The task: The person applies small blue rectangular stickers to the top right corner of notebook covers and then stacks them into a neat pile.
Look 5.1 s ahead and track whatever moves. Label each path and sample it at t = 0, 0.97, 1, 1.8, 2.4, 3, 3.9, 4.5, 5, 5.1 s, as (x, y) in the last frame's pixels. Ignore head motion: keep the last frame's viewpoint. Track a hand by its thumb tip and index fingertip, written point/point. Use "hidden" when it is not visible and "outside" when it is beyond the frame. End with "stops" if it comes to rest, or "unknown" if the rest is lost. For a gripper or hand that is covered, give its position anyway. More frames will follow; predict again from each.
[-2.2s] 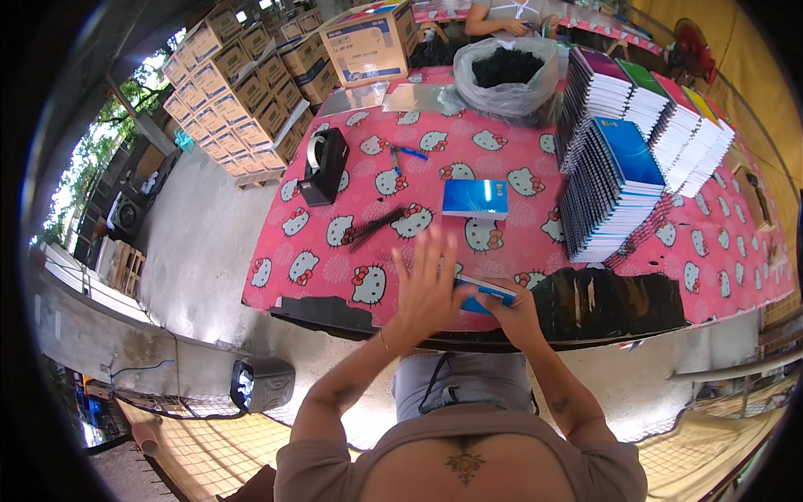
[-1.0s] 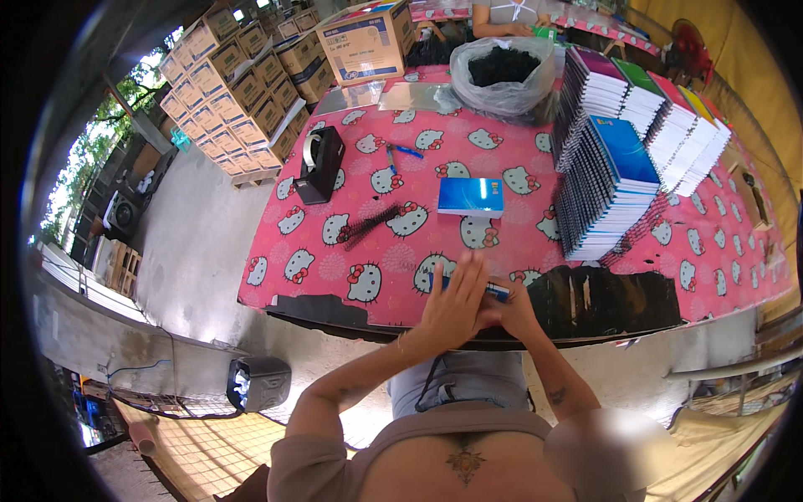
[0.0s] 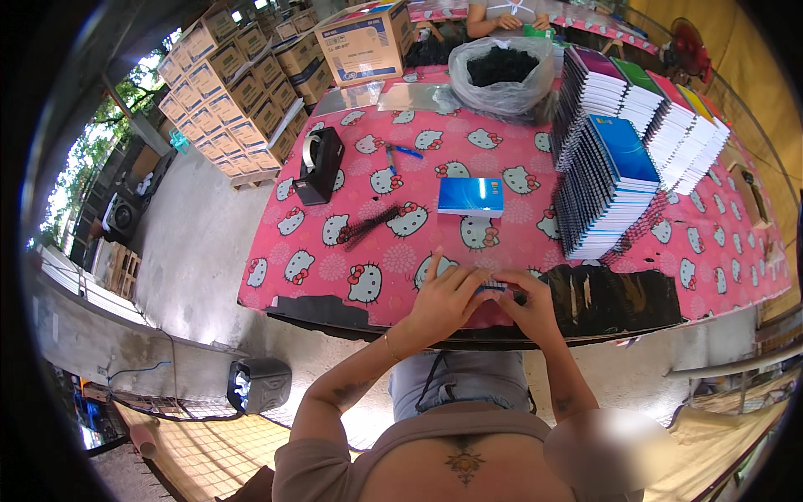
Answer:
blue notebook: (479, 289) (481, 291) (481, 291) (482, 296) (619, 99) (624, 148) stops
blue notebook: (470, 195) (470, 195) (470, 195) (470, 195) (470, 195) (470, 195) (486, 202) (492, 271) stops
black spiral binding coil: hidden hidden hidden hidden hidden hidden hidden (374, 219) (426, 253) (434, 257)
left hand: (482, 290)/(483, 277) (483, 290)/(485, 278) (484, 290)/(485, 278) (482, 297)/(488, 284) (597, 121)/(611, 108) (595, 161)/(610, 153) (468, 213)/(472, 203) (381, 218)/(373, 204) (434, 253)/(436, 240) (443, 258)/(446, 247)
right hand: (496, 295)/(497, 277) (508, 286)/(504, 279) (509, 285)/(505, 279) (503, 287)/(506, 284) (665, 188)/(686, 168) (652, 180)/(653, 166) (541, 256)/(553, 230) (502, 279)/(501, 266) stops

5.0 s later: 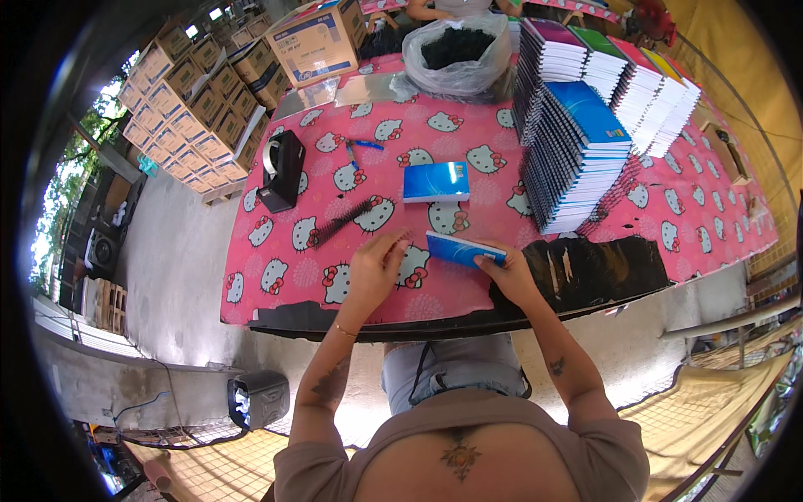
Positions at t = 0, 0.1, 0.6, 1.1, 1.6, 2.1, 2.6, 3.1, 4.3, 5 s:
blue notebook: (465, 250) (464, 251) (464, 251) (464, 250) (464, 252) (463, 257) (460, 264) (463, 265) (449, 266) (454, 270)
black spiral binding coil: (395, 246) (403, 249) (403, 251) (403, 245) (409, 239) (415, 244) (428, 243) (442, 242) (444, 254) (464, 265)
left hand: (403, 245)/(403, 232) (413, 249)/(414, 238) (415, 241)/(414, 239) (415, 233)/(411, 244) (415, 226)/(409, 237) (428, 251)/(423, 238) (448, 270)/(413, 224) (462, 304)/(440, 250) (472, 302)/(465, 253) (471, 272)/(466, 257)
right hand: (476, 259)/(471, 244) (476, 259)/(471, 245) (476, 257)/(471, 243) (477, 256)/(472, 242) (476, 257)/(472, 243) (475, 260)/(468, 249) (468, 264)/(464, 249) (475, 266)/(468, 254) (462, 274)/(455, 260) (458, 277)/(455, 266)

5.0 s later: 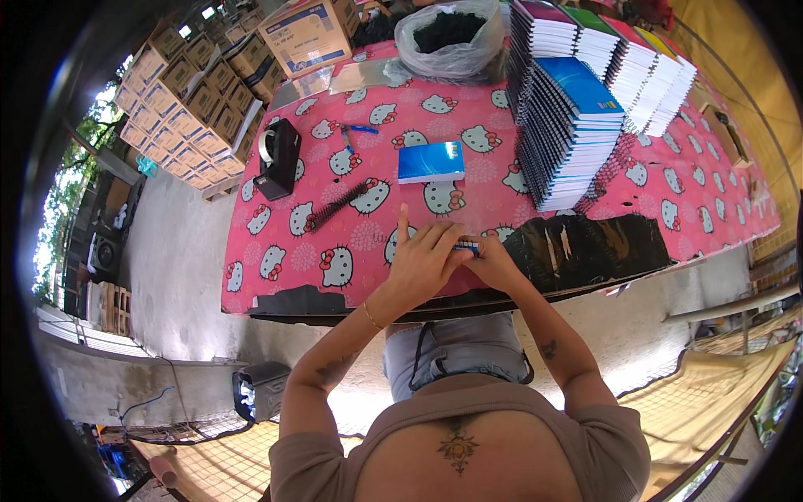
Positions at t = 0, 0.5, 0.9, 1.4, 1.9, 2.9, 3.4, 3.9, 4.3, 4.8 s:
blue notebook: (449, 247) (448, 250) (454, 252) (504, 194) (579, 68) (583, 85) stops
blue notebook: (430, 161) (430, 161) (430, 161) (430, 161) (430, 161) (430, 161) (449, 171) (464, 232) (446, 226) (448, 225)
black spiral binding coil: (459, 242) (464, 241) (480, 219) (509, 175) (558, 74) (559, 84) stops
black spiral binding coil: hidden hidden hidden hidden hidden hidden hidden hidden (350, 194) (391, 231)
left hand: (467, 250)/(461, 235) (468, 251)/(463, 238) (469, 259)/(461, 245) (499, 212)/(500, 186) (567, 53)/(563, 33) (490, 141)/(488, 104) (428, 186)/(434, 171) (387, 205)/(367, 177) (352, 197)/(347, 190) (403, 227)/(401, 213)
right hand: (455, 257)/(451, 245) (483, 243)/(477, 240) (479, 247)/(478, 246) (505, 235)/(513, 197) (596, 76)/(596, 70) (660, 78)/(654, 66) (504, 226)/(511, 184) (474, 241)/(472, 230) (463, 229)/(458, 216) (463, 231)/(456, 219)

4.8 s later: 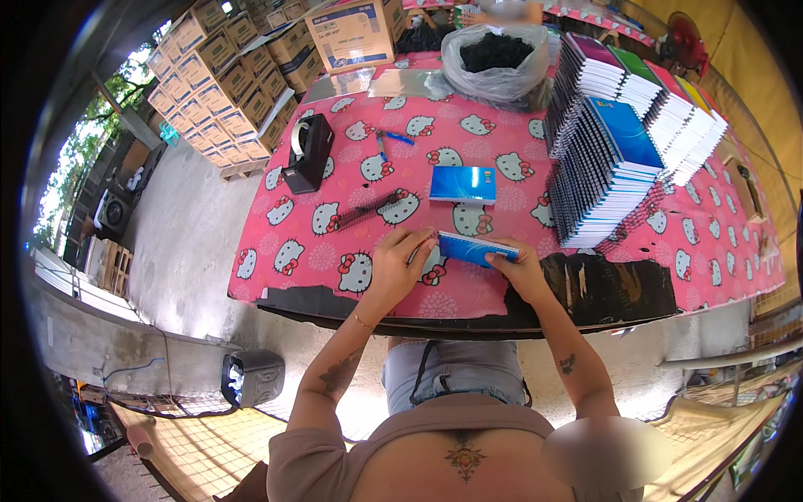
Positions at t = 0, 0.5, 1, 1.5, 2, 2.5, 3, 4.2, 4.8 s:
blue notebook: (478, 250) (477, 257) (470, 270) (473, 276) (466, 285) (467, 281) (466, 275) (460, 271) (455, 276)
black spiral binding coil: (418, 246) (428, 246) (444, 242) (449, 242) hidden hidden hidden (467, 263) (470, 263)
left hand: (431, 244)/(431, 229) (438, 254)/(439, 239) (451, 256)/(434, 228) (460, 262)/(439, 215) (466, 268)/(439, 211) (478, 293)/(459, 239) (477, 291)/(467, 247) (467, 274)/(470, 257) (469, 276)/(471, 261)
right hand: (488, 256)/(482, 243) (488, 261)/(484, 252) (483, 271)/(482, 260) (482, 273)/(482, 260) (475, 274)/(472, 263) (473, 277)/(470, 264) (470, 272)/(466, 258) (458, 278)/(458, 269) (492, 275)/(486, 266)

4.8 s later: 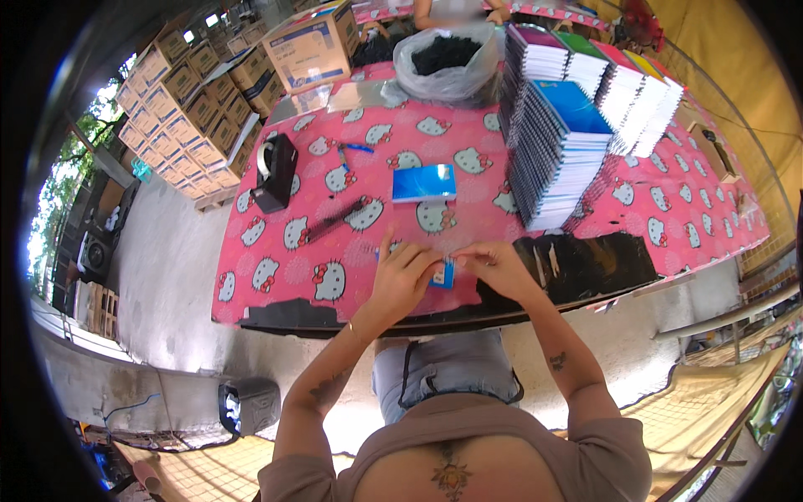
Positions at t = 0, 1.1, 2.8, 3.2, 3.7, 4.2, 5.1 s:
blue notebook: (423, 270) (442, 208) (573, 103) stops
blue notebook: (424, 182) (424, 182) (452, 250) (436, 255) (437, 254) (437, 257) (439, 263)
black spiral binding coil: (439, 257) hidden (551, 103) stops
black spiral binding coil: hidden hidden hidden (348, 217) (374, 255) (384, 246) hidden
left hand: (438, 269)/(438, 254) (429, 214)/(439, 191) (385, 237)/(375, 215) (366, 227)/(364, 215) (384, 255)/(383, 242) (389, 250)/(387, 237) (414, 262)/(404, 243)
right hand: (461, 266)/(455, 258) (538, 218)/(540, 197) (461, 254)/(463, 246) (447, 260)/(440, 246) (448, 258)/(443, 245) (448, 260)/(443, 248) (448, 264)/(446, 253)

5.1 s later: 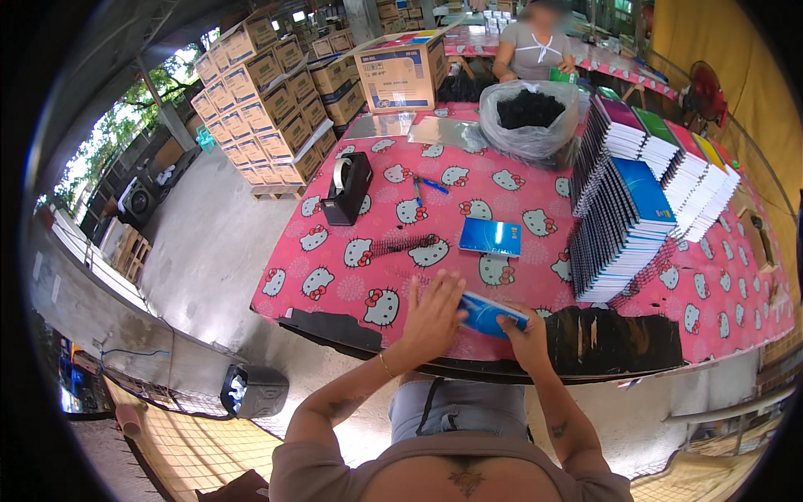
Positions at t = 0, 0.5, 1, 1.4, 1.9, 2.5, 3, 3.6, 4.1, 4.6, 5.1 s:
black spiral binding coil: hidden hidden hidden (461, 304) (458, 308) (454, 310) hidden hidden (460, 290) (477, 294) (496, 301)
left hand: (469, 310)/(465, 290) (481, 314)/(469, 272) (468, 305)/(473, 285) (470, 317)/(472, 305) (470, 319)/(468, 311) (467, 325)/(464, 311) (485, 335)/(468, 288) (494, 310)/(469, 257) (510, 351)/(503, 298) (508, 350)/(509, 313) (511, 314)/(517, 299)

